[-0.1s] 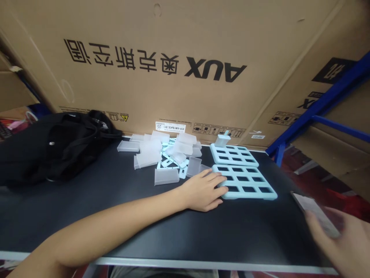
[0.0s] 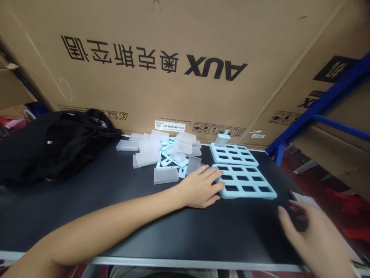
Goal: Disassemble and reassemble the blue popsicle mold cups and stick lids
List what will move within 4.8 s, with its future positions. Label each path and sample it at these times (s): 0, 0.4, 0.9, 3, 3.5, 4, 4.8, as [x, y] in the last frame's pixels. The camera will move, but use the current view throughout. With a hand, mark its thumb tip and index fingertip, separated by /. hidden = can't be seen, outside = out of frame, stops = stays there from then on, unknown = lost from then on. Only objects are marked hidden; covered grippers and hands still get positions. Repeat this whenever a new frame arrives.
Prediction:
translucent popsicle cup: [204, 174] [204, 174] [204, 174] [204, 174] [204, 174] [207, 180] [204, 199]
left hand: [219, 197]/[221, 184] [205, 191]/[202, 179] [204, 192]/[201, 181] [205, 193]/[201, 183] [205, 193]/[201, 183] [205, 199]/[204, 190] [204, 209]/[205, 198]
right hand: [270, 206]/[276, 198] [276, 202]/[277, 195] [301, 202]/[301, 193] unknown

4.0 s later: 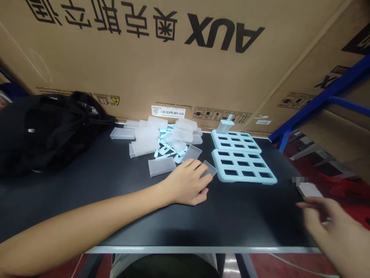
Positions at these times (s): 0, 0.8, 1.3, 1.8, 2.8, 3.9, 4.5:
translucent popsicle cup: [210, 169] [206, 188] stops
left hand: [207, 188]/[206, 179] [205, 198]/[207, 187] [207, 197]/[207, 186] stops
right hand: [307, 209]/[304, 202] [252, 192]/[251, 183] unknown

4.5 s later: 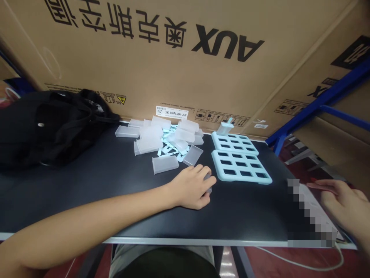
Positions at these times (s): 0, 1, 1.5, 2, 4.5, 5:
translucent popsicle cup: [208, 183] [208, 183] [208, 183] [213, 184] [212, 198] [212, 196]
left hand: [208, 191]/[209, 183] [208, 191]/[209, 183] [208, 191]/[209, 183] [220, 191]/[219, 178] [212, 202]/[219, 196] [212, 198]/[218, 192]

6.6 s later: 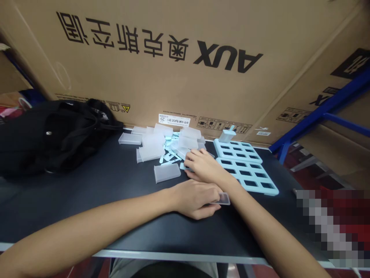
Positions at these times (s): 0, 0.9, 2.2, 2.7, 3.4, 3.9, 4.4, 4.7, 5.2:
translucent popsicle cup: [220, 198] [199, 173] [207, 192] [208, 193] [206, 191] [207, 215] [209, 218] [207, 212] [215, 185]
blue slotted mold lid: [183, 166] [219, 153] [216, 192] [217, 195] [215, 191] [216, 218] [216, 221] [216, 214] [226, 187]
blue popsicle stick: hidden hidden hidden hidden hidden hidden hidden [182, 141] [311, 190]
left hand: [217, 209]/[210, 206] [211, 179]/[200, 164] [217, 200]/[222, 186] [219, 204]/[223, 190] [217, 199]/[220, 189] [217, 229]/[221, 215] [215, 236]/[220, 218] [217, 228]/[221, 213] [228, 207]/[218, 183]
right hand: [187, 169]/[189, 168] [218, 152]/[221, 139] unknown

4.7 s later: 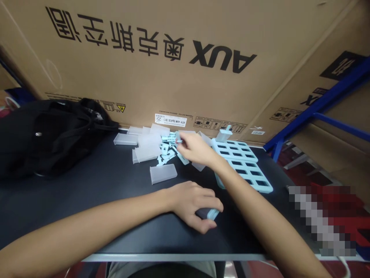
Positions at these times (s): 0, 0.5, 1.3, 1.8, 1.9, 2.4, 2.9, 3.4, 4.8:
translucent popsicle cup: [205, 212] [212, 185] [228, 179] [228, 183] [229, 182] [230, 188] [230, 193] [230, 195] [229, 196]
blue slotted mold lid: [213, 214] [222, 186] [235, 173] [236, 177] [237, 176] [239, 183] [238, 188] [238, 191] [237, 192]
blue popsicle stick: [179, 141] [303, 187] [237, 169] [239, 171] [240, 171] [242, 176] [241, 182] [241, 184] [241, 186]
left hand: [214, 228]/[218, 213] [225, 207]/[215, 183] [233, 184]/[225, 172] [234, 188]/[227, 176] [235, 189]/[226, 177] [236, 193]/[228, 181] [234, 201]/[227, 186] [234, 203]/[227, 190] [233, 204]/[227, 190]
right hand: [184, 145]/[181, 145] [286, 190]/[289, 183] [349, 220]/[336, 213] unknown

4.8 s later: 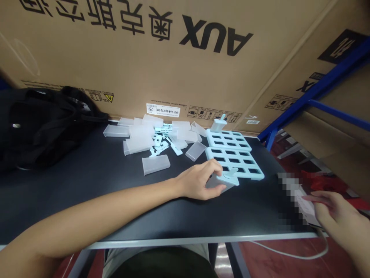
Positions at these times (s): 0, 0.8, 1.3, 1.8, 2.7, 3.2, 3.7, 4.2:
translucent popsicle cup: [220, 182] [221, 184] [222, 170] [243, 141] [228, 130] [232, 128] [224, 128] [224, 128]
blue slotted mold lid: [228, 178] [229, 180] [230, 164] [255, 132] [232, 123] [234, 122] [228, 122] [228, 122]
blue popsicle stick: [232, 172] [233, 175] [233, 161] [263, 126] [236, 119] [237, 118] [230, 118] [230, 118]
blue popsicle mold rack: [229, 141] [229, 141] [229, 141] [229, 141] [229, 141] [229, 141] [219, 141] [225, 142]
left hand: [223, 190]/[218, 177] [221, 189]/[220, 177] [223, 179]/[210, 171] [223, 176]/[215, 164] [217, 182]/[219, 181] [215, 179]/[217, 178] [204, 166]/[204, 160] [191, 128]/[189, 125]
right hand: [316, 201]/[313, 196] [294, 197]/[291, 187] [223, 178]/[243, 152] [242, 137]/[251, 127] [222, 132]/[235, 121] [227, 131]/[241, 117] [219, 133]/[228, 126] [229, 140]/[233, 137]

